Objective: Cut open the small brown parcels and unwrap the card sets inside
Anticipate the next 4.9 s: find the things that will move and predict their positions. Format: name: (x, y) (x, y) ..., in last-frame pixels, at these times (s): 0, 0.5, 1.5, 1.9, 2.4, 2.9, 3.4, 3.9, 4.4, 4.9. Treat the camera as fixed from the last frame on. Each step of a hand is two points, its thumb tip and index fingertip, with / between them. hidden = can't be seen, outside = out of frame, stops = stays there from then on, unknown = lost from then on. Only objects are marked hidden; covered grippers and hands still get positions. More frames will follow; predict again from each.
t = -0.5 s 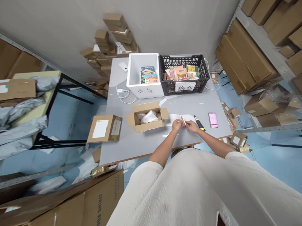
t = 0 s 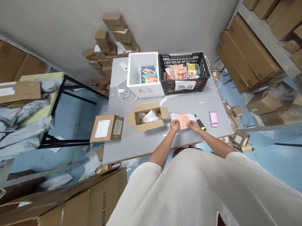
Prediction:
peach card set: (184, 121) (186, 116) (183, 114) (184, 106) (179, 97) (173, 84) (167, 72) stops
left hand: (180, 121)/(180, 121) (181, 116)/(180, 116) (178, 111)/(179, 112) (182, 112)/(181, 111) (176, 104)/(175, 103) (175, 92)/(173, 87) (168, 101)/(168, 97) (156, 116)/(157, 112) (141, 126)/(137, 121) (136, 124)/(131, 117)
right hand: (187, 125)/(187, 123) (188, 118)/(188, 117) (188, 118)/(189, 118) (189, 112)/(191, 111) (183, 103)/(185, 102) (181, 91)/(184, 88) (178, 102)/(179, 100) (173, 115)/(173, 113) (171, 120)/(171, 118) (168, 116)/(170, 113)

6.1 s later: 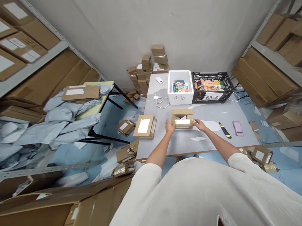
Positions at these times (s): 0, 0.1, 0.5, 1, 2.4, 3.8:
open brown box with white wrapping: (182, 119) (183, 119) (186, 113) (164, 112) hidden hidden
small taped brown parcel with white labels: (145, 126) (145, 126) (145, 126) (145, 126) (147, 128) (194, 123)
left hand: (175, 122)/(171, 119) (176, 123)/(173, 122) (177, 121)/(176, 118) (154, 128)/(152, 124) (141, 136)/(137, 131) (193, 134)/(188, 127)
right hand: (193, 123)/(192, 121) (193, 124)/(192, 123) (198, 117)/(197, 116) (177, 115)/(177, 113) (152, 132)/(152, 129) (202, 129)/(201, 125)

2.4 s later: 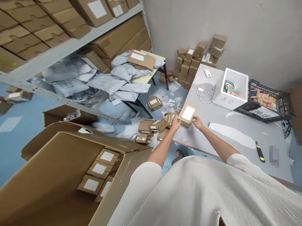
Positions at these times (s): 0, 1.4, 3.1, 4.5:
small taped brown parcel with white labels: (187, 115) (232, 130) (236, 130) (232, 135)
left hand: (181, 120)/(178, 113) (226, 139)/(223, 131) unknown
right hand: (192, 121)/(192, 118) (237, 138)/(236, 134) (246, 131)/(245, 130) (239, 138)/(240, 138)

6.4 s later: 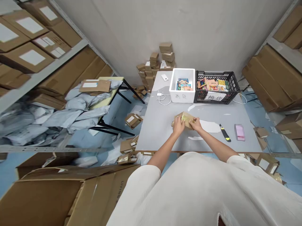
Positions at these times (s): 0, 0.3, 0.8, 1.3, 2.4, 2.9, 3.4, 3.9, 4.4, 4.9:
small taped brown parcel with white labels: (185, 121) (193, 120) (194, 120) (185, 120) (193, 123) stops
black and yellow utility knife: (225, 133) (225, 133) (225, 133) (225, 133) (222, 130) (222, 130) (218, 122) (196, 120) stops
left hand: (184, 121)/(182, 115) (188, 120)/(186, 114) (193, 121)/(194, 117) (178, 120)/(176, 117) (187, 133)/(188, 126) (187, 133)/(187, 126) (186, 133)/(188, 126) (185, 133)/(188, 126) stops
right hand: (189, 121)/(192, 118) (196, 120)/(199, 114) (203, 118)/(200, 119) (193, 121)/(192, 122) (222, 135)/(222, 132) (222, 135)/(223, 132) (217, 122)/(217, 122) (200, 123)/(198, 123) (198, 123)/(197, 121) (198, 123)/(199, 123)

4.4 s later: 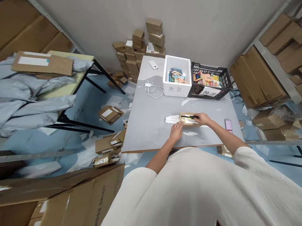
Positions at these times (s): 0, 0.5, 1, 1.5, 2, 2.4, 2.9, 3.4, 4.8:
black and yellow utility knife: (190, 117) (191, 117) (190, 117) (190, 117) (195, 116) (191, 116) (189, 116) (191, 117) (215, 117)
left hand: (180, 131)/(184, 121) (180, 131)/(184, 122) (180, 131)/(184, 122) (180, 131)/(184, 122) (181, 130)/(185, 122) (181, 130)/(184, 121) (181, 131)/(184, 121) (180, 131)/(184, 121) (187, 127)/(186, 122)
right hand: (195, 119)/(193, 117) (195, 119)/(195, 119) (193, 119)/(193, 119) (192, 119)/(192, 119) (196, 118)/(197, 119) (192, 118)/(192, 118) (190, 118)/(190, 118) (191, 117)/(190, 117) (214, 119)/(213, 119)

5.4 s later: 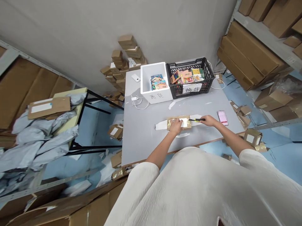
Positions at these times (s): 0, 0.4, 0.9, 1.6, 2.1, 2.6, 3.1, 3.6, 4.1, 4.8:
black and yellow utility knife: (199, 120) (195, 120) (198, 125) (198, 122) (196, 124) (194, 122) (194, 120) (193, 118) (194, 116) (197, 112)
left hand: (182, 129)/(182, 123) (179, 129)/(179, 123) (179, 129)/(180, 123) (179, 126)/(179, 119) stops
right hand: (200, 122)/(201, 122) (197, 122)/(197, 123) (194, 125)/(197, 127) (196, 123)/(199, 125) (196, 126)/(193, 122) (196, 124)/(193, 120) (195, 121)/(192, 118) (195, 119)/(191, 118) (195, 117)/(192, 116) (198, 113)/(195, 110)

